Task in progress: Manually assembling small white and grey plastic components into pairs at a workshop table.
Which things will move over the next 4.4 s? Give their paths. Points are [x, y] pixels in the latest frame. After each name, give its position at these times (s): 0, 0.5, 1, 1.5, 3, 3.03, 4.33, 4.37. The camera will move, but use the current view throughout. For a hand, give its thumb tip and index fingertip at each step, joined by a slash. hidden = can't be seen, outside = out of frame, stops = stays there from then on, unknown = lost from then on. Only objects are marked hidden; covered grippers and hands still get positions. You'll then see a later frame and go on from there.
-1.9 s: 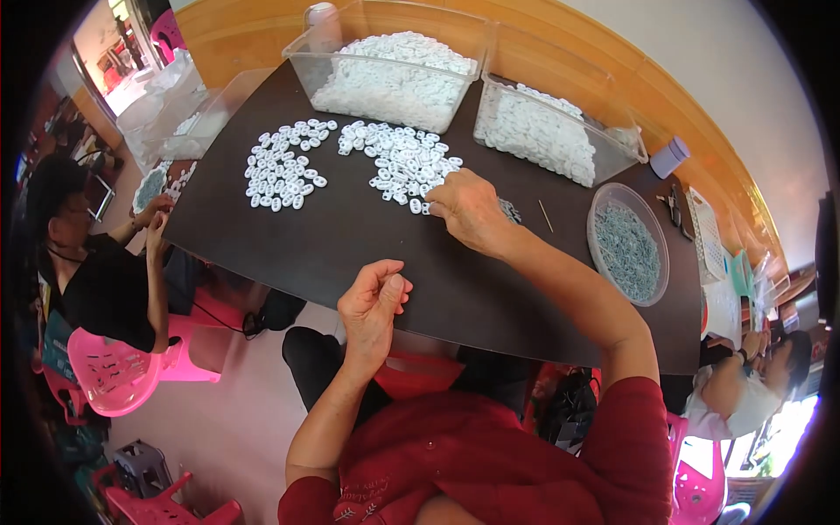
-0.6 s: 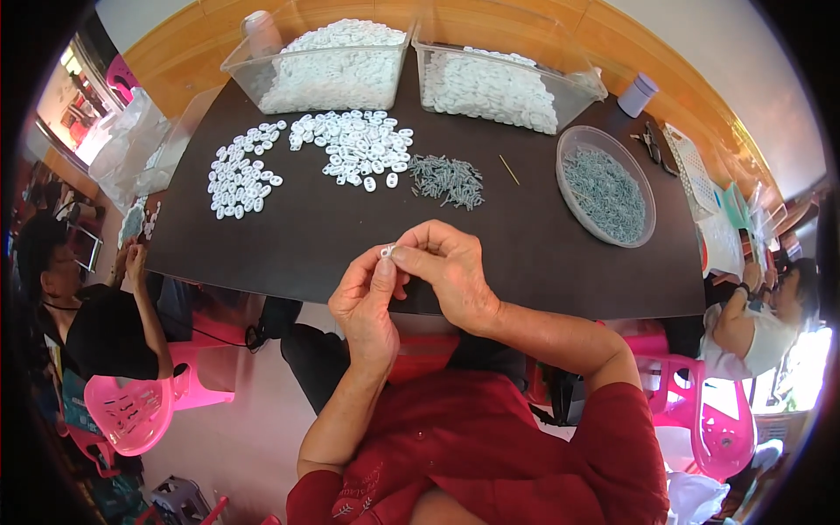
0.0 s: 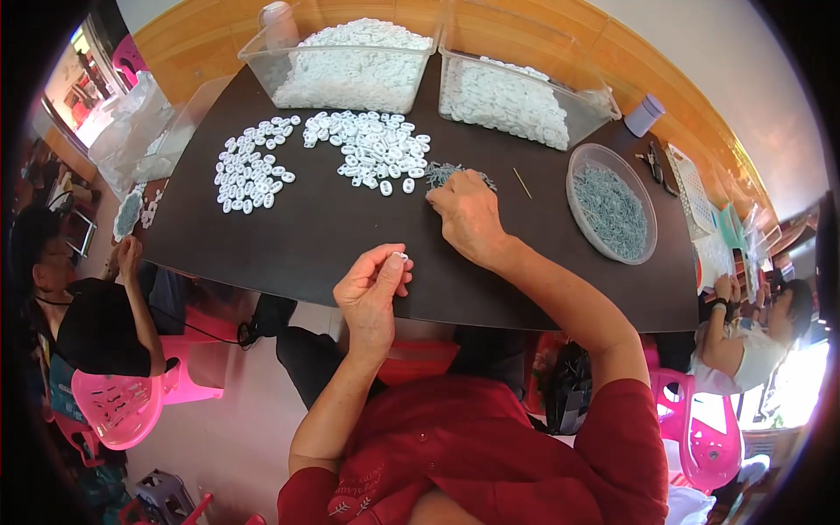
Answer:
small grey spring: hidden hidden hidden [418, 205] [402, 270] [402, 270] [393, 253] [393, 253]
left hand: [394, 255]/[397, 244] [395, 259]/[398, 248] [394, 260]/[398, 249] [393, 257]/[401, 251] [400, 272]/[396, 261] [399, 272]/[395, 260] [384, 257]/[386, 246] [384, 258]/[386, 246]
right hand: [443, 200]/[437, 196] [422, 209]/[419, 203] [417, 201]/[416, 200] [426, 223]/[423, 219] [412, 266]/[408, 267] [411, 266]/[407, 267] [425, 181]/[411, 178] [424, 183]/[410, 181]

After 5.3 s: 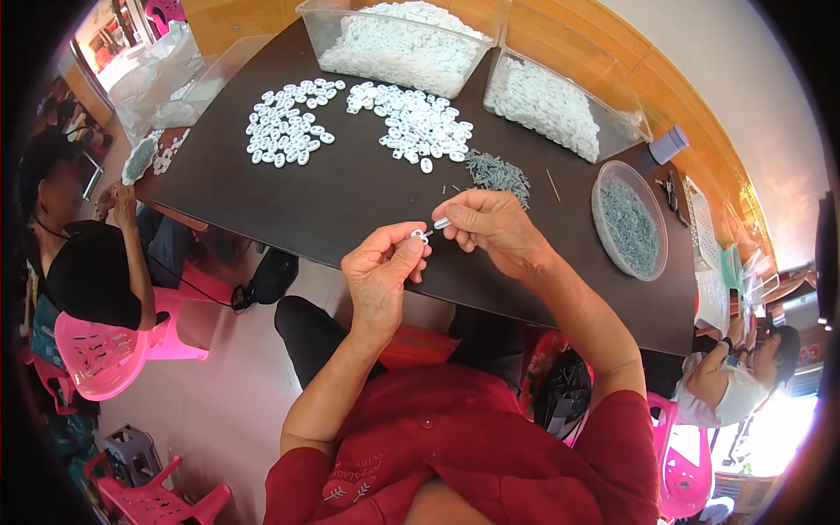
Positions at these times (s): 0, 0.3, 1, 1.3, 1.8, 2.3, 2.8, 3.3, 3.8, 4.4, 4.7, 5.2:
small white plastic plunger insert: [419, 236] [423, 244] [421, 248] [423, 251] [420, 251] [419, 252] [419, 249] [422, 253] [429, 252] [452, 264] [463, 269] [470, 276]
white oval two-hole plastic shell: [442, 223] [441, 235] [440, 243] [443, 238] [438, 241] [431, 241] [427, 243] [427, 247] [433, 246] [453, 255] [462, 261] [471, 269]
left hand: [418, 237]/[421, 225] [424, 243]/[427, 232] [421, 247]/[424, 235] [425, 253]/[427, 239] [424, 257]/[424, 241] [423, 256]/[422, 242] [424, 251]/[421, 232] [425, 254]/[426, 231] [431, 254]/[431, 230] [443, 259]/[449, 241] [452, 265]/[456, 247] [461, 273]/[463, 251]
right hand: [449, 211]/[440, 216] [445, 224]/[437, 228] [445, 240]/[436, 232] [450, 237]/[439, 227] [446, 239]/[436, 230] [438, 238]/[430, 230] [438, 238]/[431, 232] [438, 240]/[433, 237] [444, 245]/[439, 238] [459, 272]/[458, 245] [466, 274]/[472, 252] [471, 280]/[481, 258]

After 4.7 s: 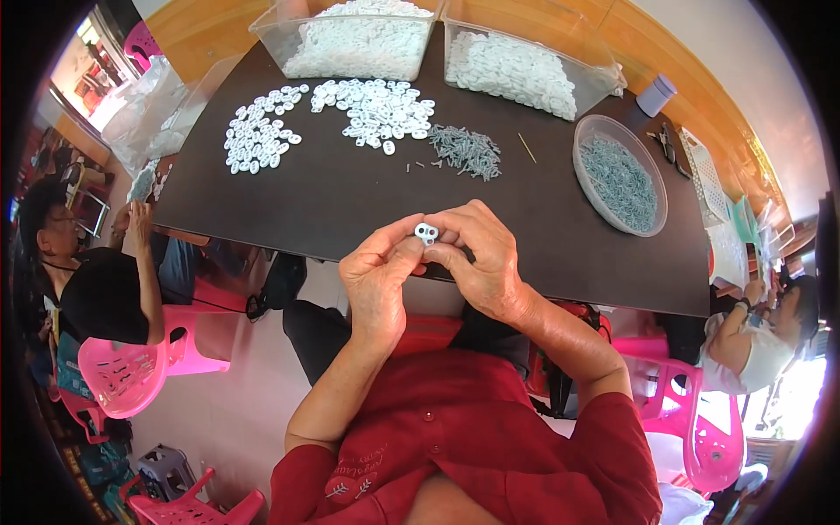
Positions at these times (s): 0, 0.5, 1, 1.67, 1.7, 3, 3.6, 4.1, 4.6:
left hand: [415, 238]/[419, 219] [424, 244]/[425, 223] [419, 249]/[422, 230] [420, 246]/[426, 232] [418, 247]/[425, 232] [420, 248]/[426, 232] [360, 192]/[356, 176] [368, 147]/[377, 135] [366, 166]/[368, 162]
right hand: [434, 245]/[433, 221] [440, 251]/[443, 226] [437, 255]/[442, 232] [429, 256]/[440, 227] [429, 255]/[440, 227] [429, 248]/[439, 233] [529, 52]/[532, 43] [479, 86]/[476, 74] [439, 149]/[436, 144]

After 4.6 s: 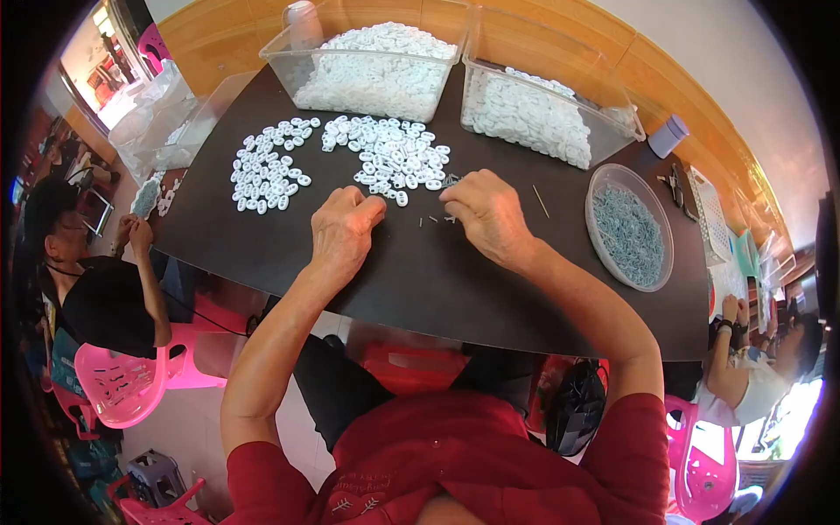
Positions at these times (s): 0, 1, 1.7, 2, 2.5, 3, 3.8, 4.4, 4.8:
small grey spring: [420, 222] hidden [434, 239] [430, 250] [424, 270] [423, 273] [422, 277] [422, 275] hidden
left hand: [376, 216]/[380, 212] [391, 235]/[391, 225] [383, 231]/[387, 220] [405, 257]/[403, 257] [419, 270]/[420, 260] [415, 270]/[419, 267] [416, 274]/[420, 275] stops
right hand: [452, 203]/[450, 198] [432, 227]/[432, 223] [440, 237]/[437, 225] [439, 256]/[434, 247] [434, 268]/[432, 263] [435, 270]/[432, 268] [432, 276]/[431, 272] [431, 272]/[427, 270] [431, 267]/[427, 270]

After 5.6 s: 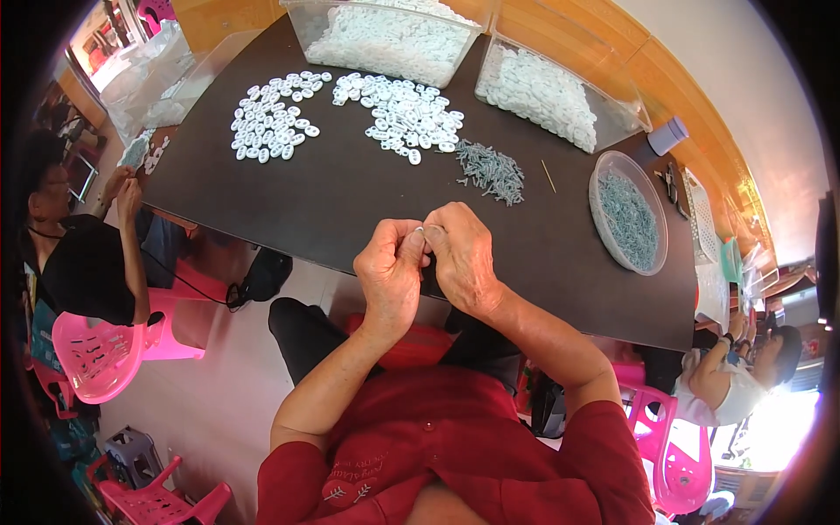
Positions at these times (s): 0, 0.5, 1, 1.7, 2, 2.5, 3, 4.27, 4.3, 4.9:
small grey spring: hidden hidden hidden [415, 218] [420, 220] [425, 232] [421, 235] [418, 234] [418, 234] hidden
white oval two-hole plastic shell: [413, 156] [413, 156] [413, 156] [418, 158] [437, 201] [437, 228] [429, 228] [424, 230] stops
left hand: [421, 231]/[426, 232] [417, 228]/[424, 227] [413, 227]/[420, 226] [403, 221]/[408, 215] [409, 223]/[413, 209] [414, 236]/[419, 223] [412, 238]/[417, 226] [412, 239]/[416, 227] [412, 239]/[417, 227] [415, 235]/[418, 220]
right hand: [435, 224]/[433, 229] [437, 225]/[434, 229] [429, 221]/[429, 226] [416, 160]/[427, 156] [440, 198]/[439, 194] [442, 225]/[432, 219] [434, 223]/[427, 216] stops

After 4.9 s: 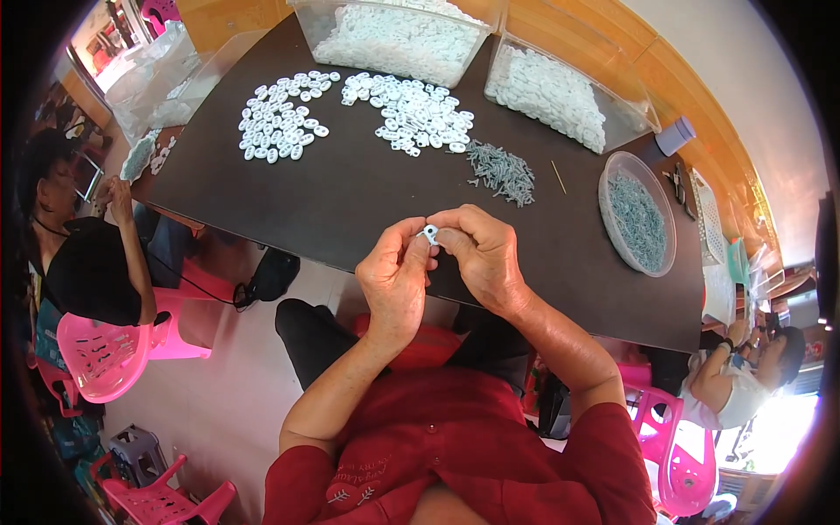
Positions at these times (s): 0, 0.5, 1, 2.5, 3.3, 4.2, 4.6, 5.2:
small white plastic plunger insert: [424, 235] [424, 237] [424, 239] [425, 252] [421, 257] [414, 260] [414, 263] hidden
white oval two-hole plastic shell: [432, 235] [433, 234] [428, 231] [423, 243] [419, 249] [412, 253] [413, 256] [414, 261]
left hand: [425, 236]/[429, 222] [425, 233]/[431, 220] [416, 223]/[425, 218] [412, 252]/[416, 228] [407, 253]/[413, 232] [402, 260]/[407, 242] [401, 263]/[408, 246] [402, 268]/[410, 253]
right hand: [444, 231]/[434, 222] [445, 230]/[437, 225] [431, 244]/[434, 220] [427, 256]/[431, 229] [423, 260]/[425, 234] [414, 266]/[420, 238] unknown

